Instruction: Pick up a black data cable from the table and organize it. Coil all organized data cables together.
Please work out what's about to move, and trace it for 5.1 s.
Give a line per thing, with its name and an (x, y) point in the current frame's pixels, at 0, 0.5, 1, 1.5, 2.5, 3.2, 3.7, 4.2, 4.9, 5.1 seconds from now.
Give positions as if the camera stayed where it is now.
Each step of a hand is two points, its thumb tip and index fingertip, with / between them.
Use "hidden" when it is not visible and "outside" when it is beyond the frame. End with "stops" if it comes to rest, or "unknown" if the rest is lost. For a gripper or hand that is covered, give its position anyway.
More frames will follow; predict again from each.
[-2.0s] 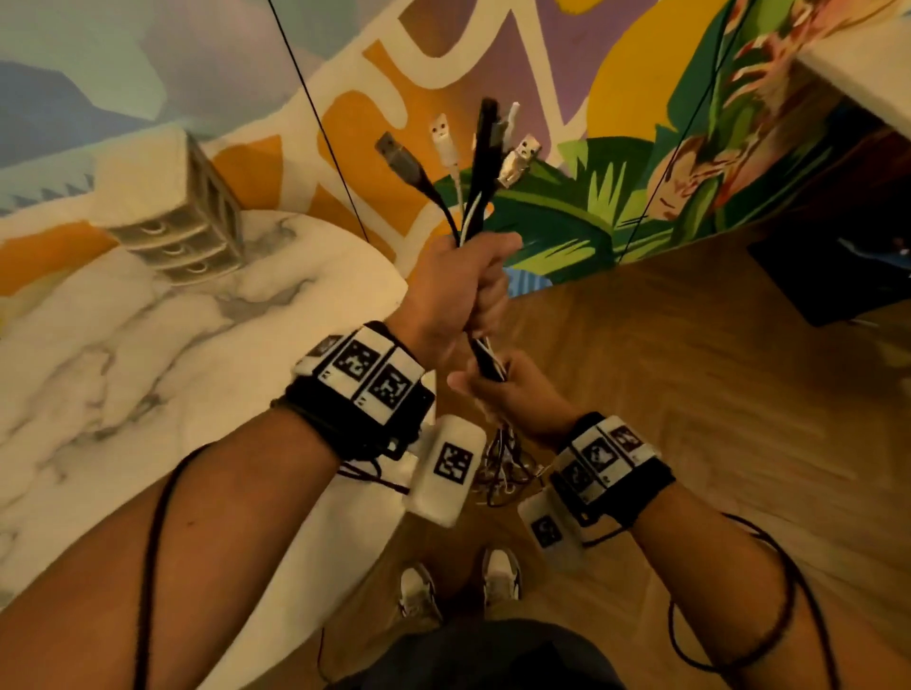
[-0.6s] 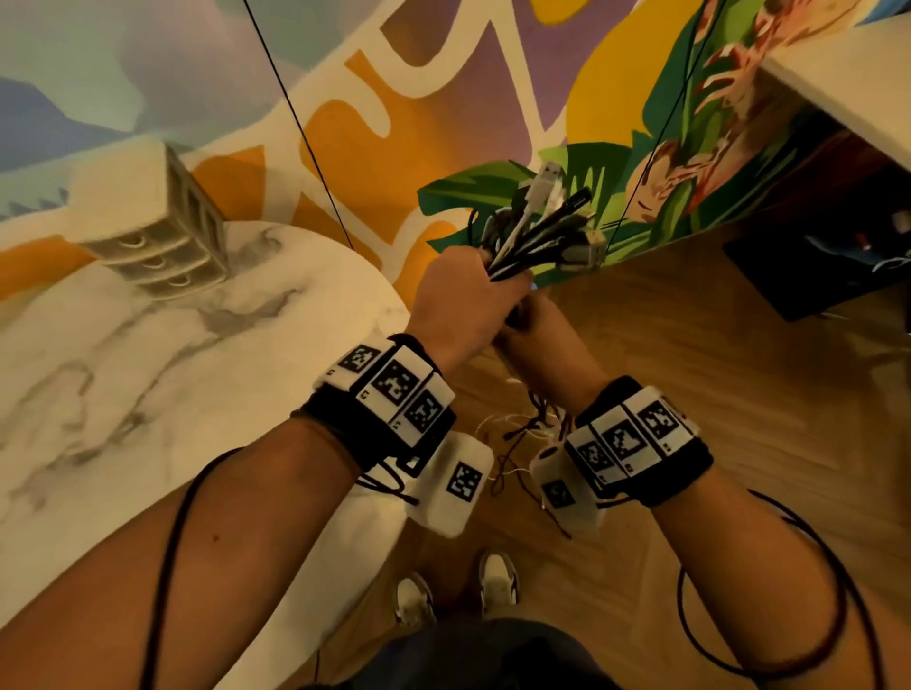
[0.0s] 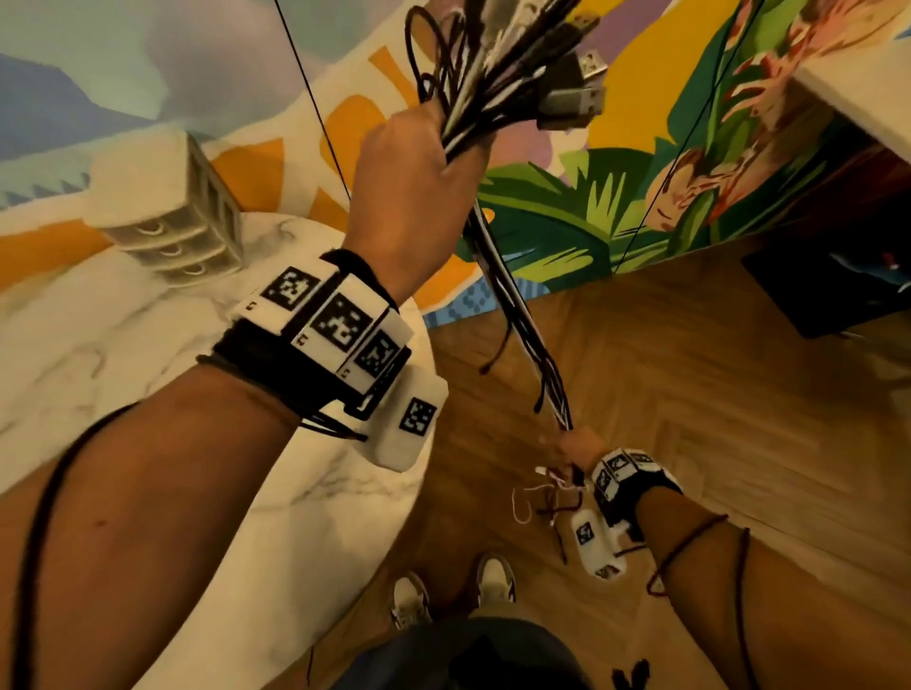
bundle of black and white data cables: (477, 221) (486, 261) (481, 295) (371, 324) (350, 393) (349, 410) (350, 418) (335, 327) (343, 367) (343, 369)
left hand: (486, 115)/(476, 161) (499, 175)/(502, 203) (492, 263)/(488, 287) (349, 207)/(342, 238) (388, 321)/(387, 313) (402, 333)/(395, 315) (392, 340)/(389, 321) (362, 270)/(329, 296) (371, 308)/(363, 325) (359, 317)/(359, 335)
right hand: (542, 442)/(562, 452) (540, 465)/(547, 457) (464, 324)/(458, 330) (504, 439)/(512, 408) (277, 211)/(290, 256) (261, 260)/(322, 302) (281, 288)/(311, 313) (333, 352)/(347, 383) (322, 239)/(310, 208) (313, 248)/(291, 221)

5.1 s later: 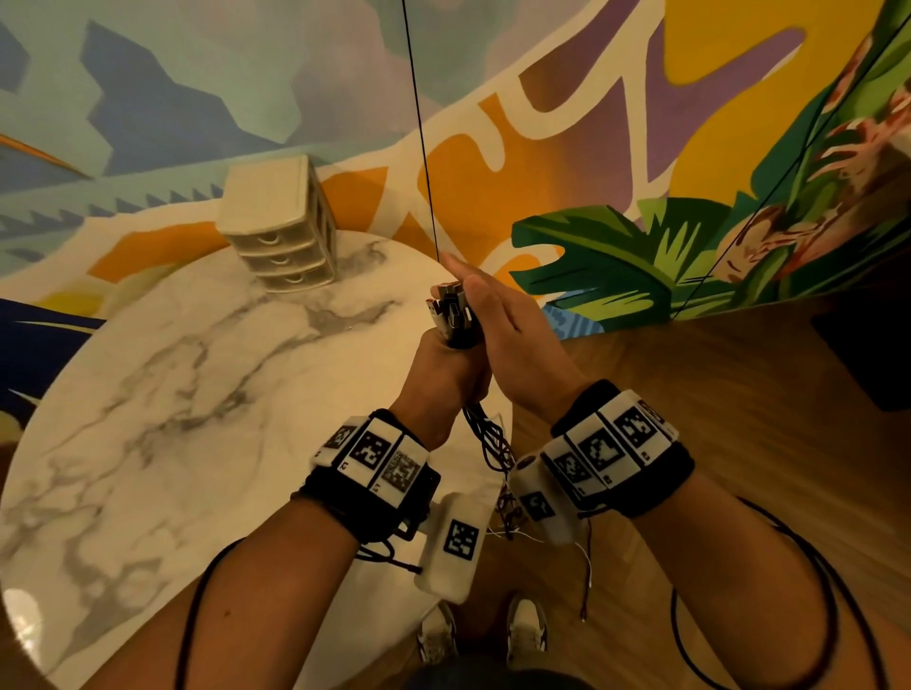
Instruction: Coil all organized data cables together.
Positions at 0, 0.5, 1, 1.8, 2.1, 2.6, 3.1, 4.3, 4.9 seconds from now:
bundle of black and white data cables: (470, 391) (458, 350) (444, 325) (469, 394) (492, 398) (488, 374) (483, 357) (477, 346) (448, 352)
left hand: (480, 343)/(486, 361) (478, 266)/(452, 320) (429, 243)/(416, 271) (427, 422)/(432, 416) (481, 416)/(498, 351) (451, 350)/(458, 327) (500, 366)/(513, 359) (501, 307)/(498, 332) (449, 297)/(435, 334)
right hand: (470, 278)/(444, 251) (454, 379)/(445, 379) (460, 363)/(466, 369) (488, 388)/(512, 428) (516, 358)/(540, 409) (499, 408)/(501, 405) (486, 405)/(505, 382) (454, 412)/(493, 396) (461, 433)/(487, 434)

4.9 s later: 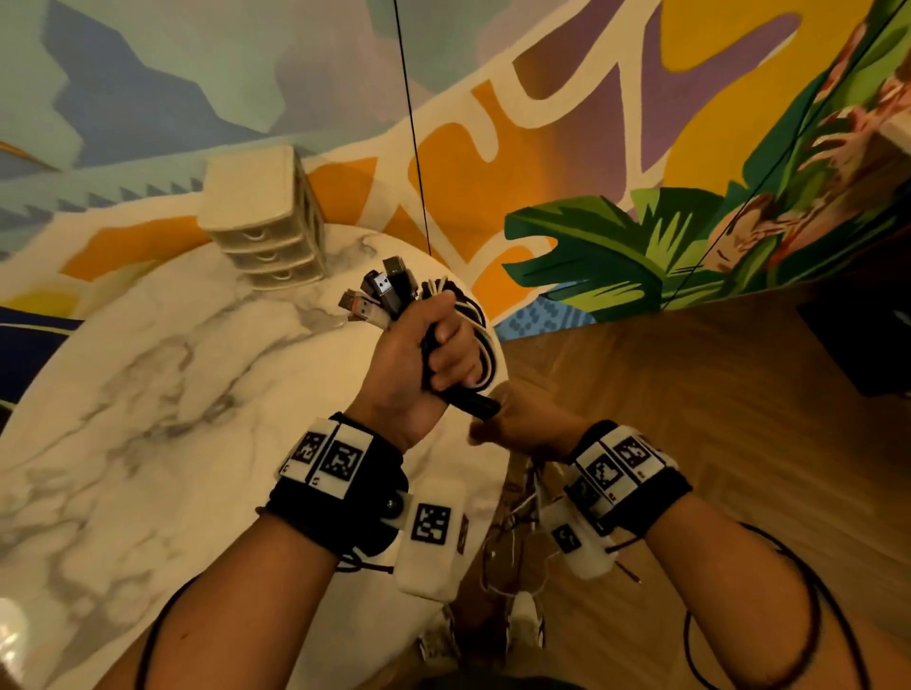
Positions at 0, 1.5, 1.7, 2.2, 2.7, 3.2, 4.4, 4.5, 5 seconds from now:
bundle of black and white data cables: (453, 356) (476, 339) (449, 326) (386, 354) (502, 442) (486, 477) (491, 406) (487, 397) (450, 377)
left hand: (454, 299)/(442, 339) (505, 296)/(477, 340) (476, 267)/(459, 310) (355, 287)/(360, 333) (531, 475)/(522, 486) (489, 538)/(471, 520) (512, 371)/(514, 392) (525, 357)/(511, 360) (465, 360)/(491, 334)
right hand: (465, 437)/(493, 438) (513, 457)/(519, 392) (466, 430)/(499, 370) (475, 440)/(495, 471) (484, 460)/(522, 478) (481, 423)/(528, 453) (506, 388)/(492, 422) (486, 423)/(478, 435) (434, 470)/(461, 502)

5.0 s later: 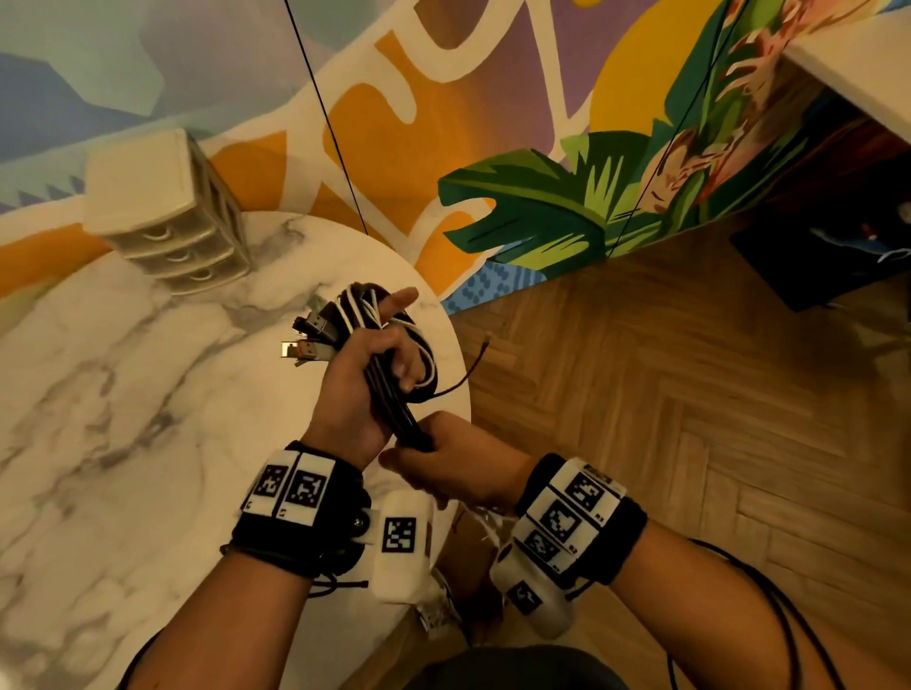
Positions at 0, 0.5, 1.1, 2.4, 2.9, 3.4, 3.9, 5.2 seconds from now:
bundle of black and white data cables: (384, 356) (406, 388) (361, 386) (416, 369) (394, 359) (371, 364) (388, 371) (312, 306)
left hand: (397, 335)/(422, 305) (420, 375)/(402, 402) (377, 383)/(362, 413) (439, 373)/(440, 378) (421, 325)/(441, 329) (398, 339)/(418, 347) (403, 366)/(423, 355) (319, 305)/(325, 294)
right hand: (384, 454)/(415, 481) (416, 458)/(419, 448) (423, 409)/(427, 418) (446, 334)/(422, 365) (426, 344)/(416, 345) (407, 371)/(401, 340) (395, 376)/(392, 305) (454, 324)/(464, 361)

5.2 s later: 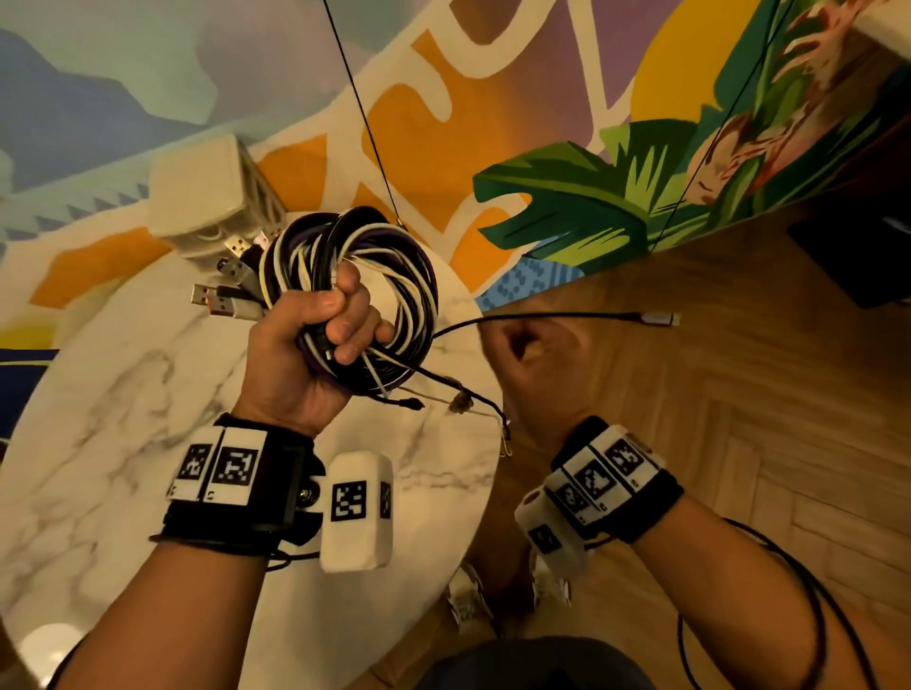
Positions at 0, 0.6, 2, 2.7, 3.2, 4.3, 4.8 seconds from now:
bundle of black and white data cables: (346, 299) (362, 295) (392, 334) (386, 335) (358, 304) (339, 295) (404, 295)
left hand: (353, 298)/(359, 287) (369, 292)/(377, 281) (418, 334)/(421, 329) (407, 331)/(419, 322) (358, 300)/(368, 293) (347, 283)/(352, 276) (409, 289)/(422, 279)
right hand: (483, 317)/(493, 355) (452, 355)/(432, 358) (418, 312)/(426, 303) (426, 301)/(444, 306) (451, 368)/(431, 397) (505, 419)/(503, 431) (405, 441)/(405, 451)

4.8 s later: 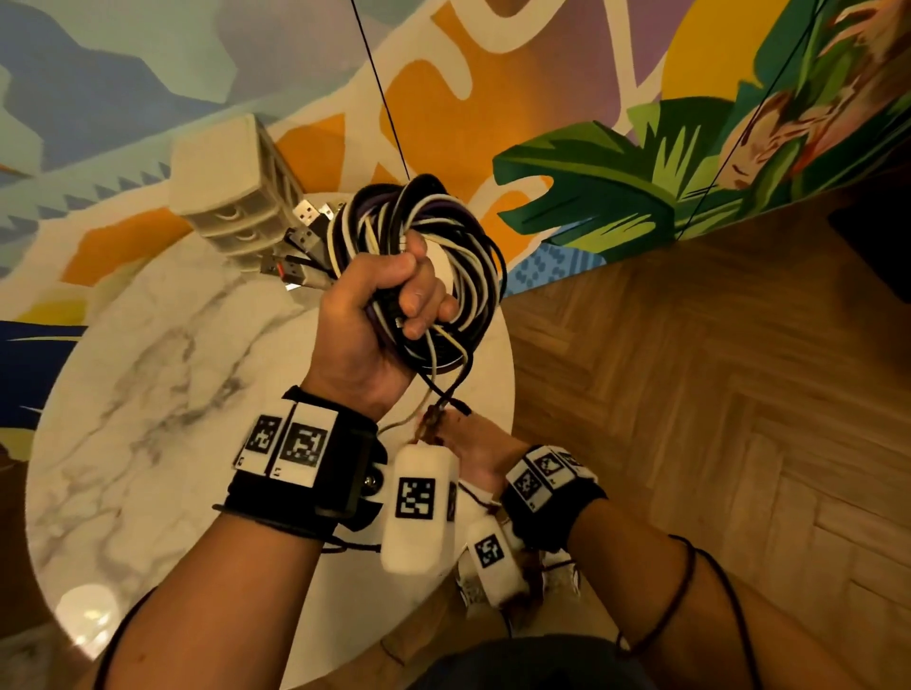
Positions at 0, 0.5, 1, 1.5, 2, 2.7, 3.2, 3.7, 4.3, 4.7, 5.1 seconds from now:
bundle of black and white data cables: (413, 273) (345, 264) (355, 307) (437, 366) (468, 365) (413, 362) (402, 318) (447, 377) (436, 369) (419, 369) (399, 325)
left hand: (415, 264)/(429, 254) (348, 248)/(354, 242) (355, 307)/(370, 295) (457, 408)/(467, 396) (487, 408)/(537, 432) (441, 343)/(446, 375) (434, 313)/(441, 299) (474, 396)/(487, 390) (468, 404)/(468, 391) (445, 362)/(461, 357) (428, 315)/(437, 285)
right hand: (414, 423)/(413, 432) (441, 441)/(464, 486) (521, 335)/(551, 362) (582, 270)/(588, 303) (528, 356)/(540, 372) (449, 322)/(481, 363) (418, 385)/(426, 433) (478, 383)/(488, 394) (455, 323)/(484, 363) (448, 332)/(455, 377) (425, 424)/(443, 470)

